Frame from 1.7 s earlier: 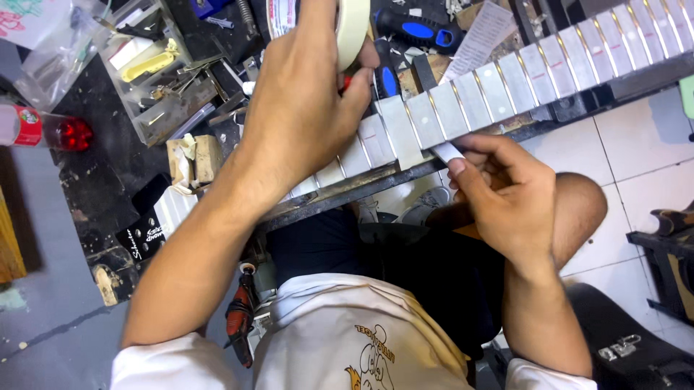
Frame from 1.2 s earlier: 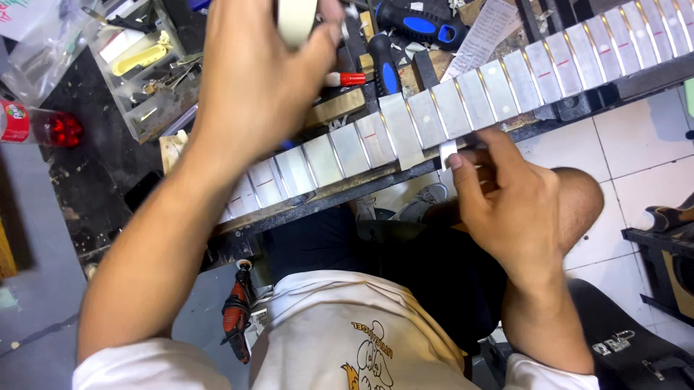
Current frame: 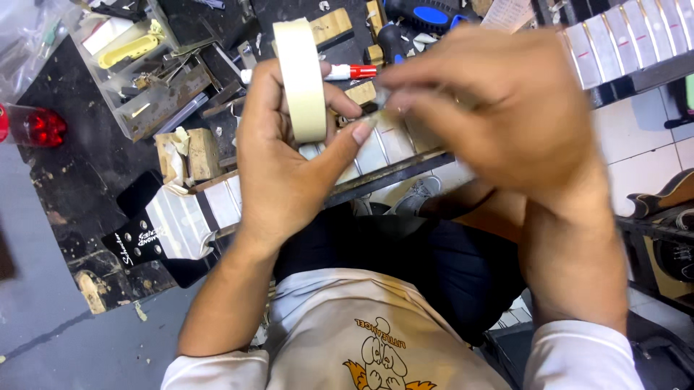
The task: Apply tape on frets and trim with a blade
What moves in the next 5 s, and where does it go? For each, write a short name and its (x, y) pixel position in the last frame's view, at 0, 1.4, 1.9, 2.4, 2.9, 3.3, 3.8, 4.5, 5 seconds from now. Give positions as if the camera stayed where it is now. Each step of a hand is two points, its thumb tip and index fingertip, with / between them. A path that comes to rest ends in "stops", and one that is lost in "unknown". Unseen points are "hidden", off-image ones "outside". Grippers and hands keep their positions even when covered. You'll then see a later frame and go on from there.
roll of masking tape: (300, 81) (290, 90) (309, 106) (304, 101) (302, 103) (307, 105) (298, 101) (291, 95) (282, 100)
masking tape strip with red mark: (396, 139) (396, 139) (396, 139) (396, 139) (396, 139) (396, 139) (396, 139) (396, 139) (389, 120)
left hand: (370, 119)/(325, 79) (320, 132)/(315, 135) (320, 140)/(316, 137) (318, 135)/(313, 128) (320, 137)/(314, 125) (323, 140)/(316, 132) (320, 139)/(311, 138) (311, 132)/(304, 139) (309, 136)/(300, 140)
right hand: (391, 103)/(389, 77) (445, 123)/(445, 115) (402, 175)/(406, 164) (409, 160)/(413, 167) (407, 158)/(411, 168) (407, 157)/(410, 169) (404, 166)/(410, 179) (440, 182)/(448, 184) (376, 117)/(388, 104)

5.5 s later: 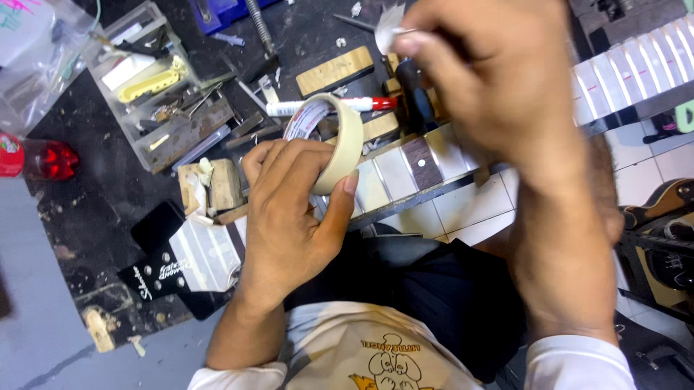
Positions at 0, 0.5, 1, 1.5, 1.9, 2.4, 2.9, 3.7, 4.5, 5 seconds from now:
roll of masking tape: (323, 141) (322, 141) (321, 141) (322, 140) (324, 140) (325, 141) (323, 138) (329, 127) (336, 127) (335, 126)
metal cutter blade: (480, 175) (480, 175) (480, 175) (480, 175) (480, 175) (480, 175) (480, 175) (486, 180) (437, 196) (428, 182)
masking tape strip with red mark: (389, 30) (434, 67) (440, 50) hidden hidden hidden hidden hidden hidden hidden
left hand: (349, 173)/(341, 170) (347, 173)/(340, 169) (346, 173)/(339, 169) (347, 174)/(339, 168) (348, 174)/(339, 167) (349, 173)/(341, 169) (348, 174)/(339, 166) (368, 168)/(367, 165) (373, 167)/(376, 164) (377, 166)/(374, 167)
right hand: (400, 50)/(413, 62) (420, 73)/(437, 51) (442, 33)/(425, 35) (437, 37)/(437, 41) (458, 4)/(455, 45) outside/(469, 53) (501, 46)/(498, 33) (476, 191)/(496, 182) (442, 214)/(448, 185) (431, 203)/(440, 172)

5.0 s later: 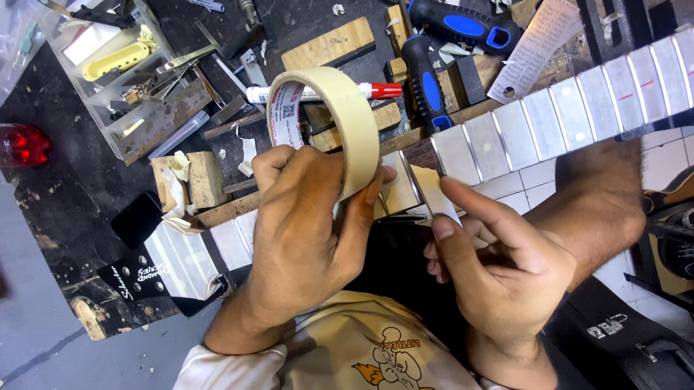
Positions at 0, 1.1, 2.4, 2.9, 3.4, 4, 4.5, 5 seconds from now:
roll of masking tape: (323, 131) (322, 144) (330, 160) (456, 251) (434, 290) (422, 323) (408, 364) (420, 345)
metal cutter blade: (435, 196) (429, 237) (511, 180) stops
left hand: (373, 181)/(370, 182) (375, 207)/(348, 187) (376, 226)/(366, 194) outside/(412, 281) (420, 320)/(423, 292) (402, 324)/(395, 286) (404, 312)/(403, 303) (402, 333)/(405, 311)
right hand: (438, 216)/(450, 181) (437, 254)/(455, 216) (515, 199)/(544, 174) (463, 289)/(455, 280) (452, 301)/(436, 292) (432, 338)/(419, 325) (433, 371)/(422, 350) (436, 364)/(433, 336)

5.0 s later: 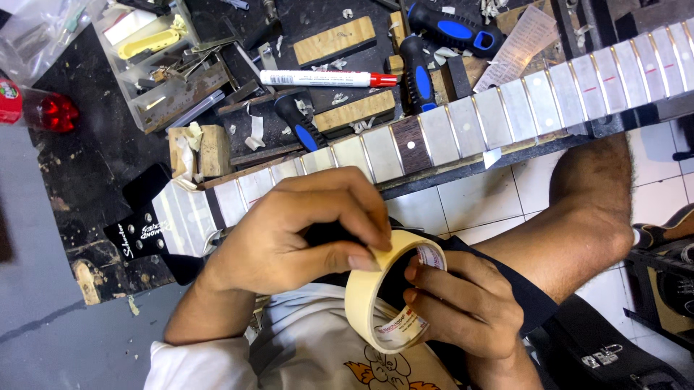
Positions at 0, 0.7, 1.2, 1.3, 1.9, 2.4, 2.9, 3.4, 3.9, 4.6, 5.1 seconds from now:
roll of masking tape: (395, 290) (387, 306) (404, 303) (401, 302) (413, 304) (427, 235) (436, 210) (432, 216) (428, 209) (427, 215) (428, 216)
plain masking tape strip: hidden hidden hidden hidden hidden (404, 169) (412, 147) stops
left hand: (375, 259)/(381, 248) (364, 244)/(373, 248) (387, 268)/(417, 233) (386, 265)/(411, 243) (372, 231)/(374, 238) (420, 117)/(383, 132) (430, 107)/(392, 117) (427, 106)/(390, 119) (425, 100)/(388, 112) stops
right hand: (411, 319)/(410, 297) (427, 346)/(419, 309) (435, 333)/(427, 307) (432, 339)/(425, 310) (419, 351)/(417, 314) (428, 284)/(424, 269) (437, 270)/(432, 256) (441, 281)/(435, 280) (434, 278)/(433, 269) stops

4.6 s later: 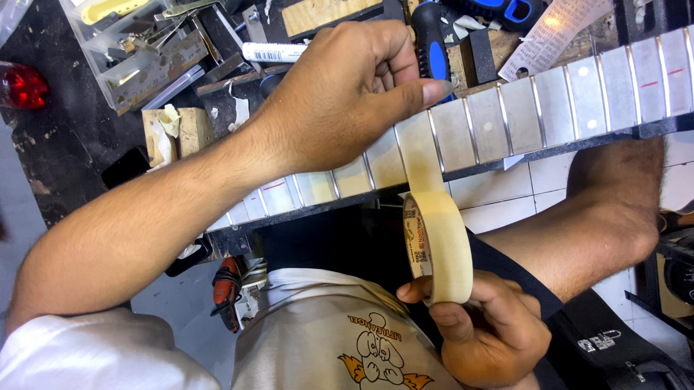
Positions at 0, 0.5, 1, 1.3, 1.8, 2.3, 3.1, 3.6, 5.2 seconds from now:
roll of masking tape: (438, 249) (439, 248) (440, 251) (440, 251) (434, 239) (433, 250) (431, 229) (442, 265) (139, 134)
metal cutter blade: (513, 161) (513, 161) (513, 161) (513, 161) (513, 161) (505, 155) (454, 191) (504, 210) (444, 152)
left hand: (444, 88)/(396, 101) (444, 89)/(396, 102) (444, 88)/(395, 100) (445, 88)/(397, 101) (431, 51)/(407, 68) (407, 308)/(376, 296) (448, 273)/(429, 263) (457, 306)/(427, 298) (274, 194)/(251, 189)
right hand: (441, 303)/(439, 282) (441, 300)/(438, 283) (450, 298)/(446, 279) (452, 299)/(446, 282) (441, 281)/(442, 264) (512, 150)/(524, 157) (515, 188)/(487, 191) (570, 219)/(553, 211) (461, 178)/(479, 145)

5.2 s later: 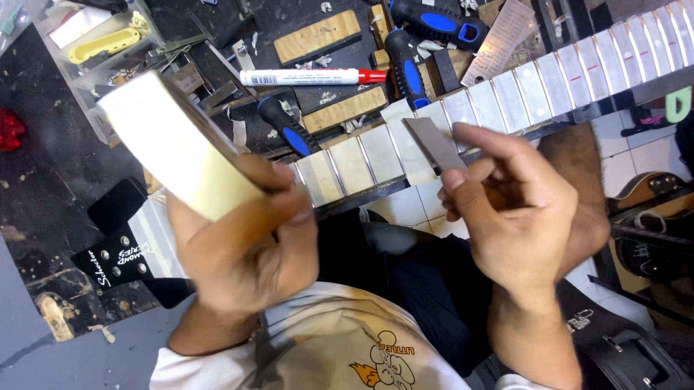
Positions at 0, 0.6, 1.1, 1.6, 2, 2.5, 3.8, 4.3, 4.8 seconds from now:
roll of masking tape: (179, 146) (225, 115) (233, 110) (295, 119) (315, 118) (323, 118) (248, 47) (200, 61) (234, 84)
metal cutter blade: (435, 145) (420, 137) (427, 161) (471, 204) (451, 189) (443, 182) (539, 172) (490, 149) hidden
left hand: (297, 193)/(279, 188) (332, 164)/(324, 152) (339, 160)/(328, 145) (393, 189)/(383, 148) (384, 187)/(404, 159) (383, 187)/(405, 164) (324, 53)/(326, 44) (282, 79)/(282, 119) (316, 124)/(296, 152)
right hand: (448, 168)/(459, 139) (436, 168)/(441, 140) (445, 193)/(443, 168) (482, 225)/(480, 207) (471, 205)/(469, 187) (471, 201)/(466, 173) (571, 181)/(572, 148) (500, 154)/(498, 138) (481, 144)/(483, 129)

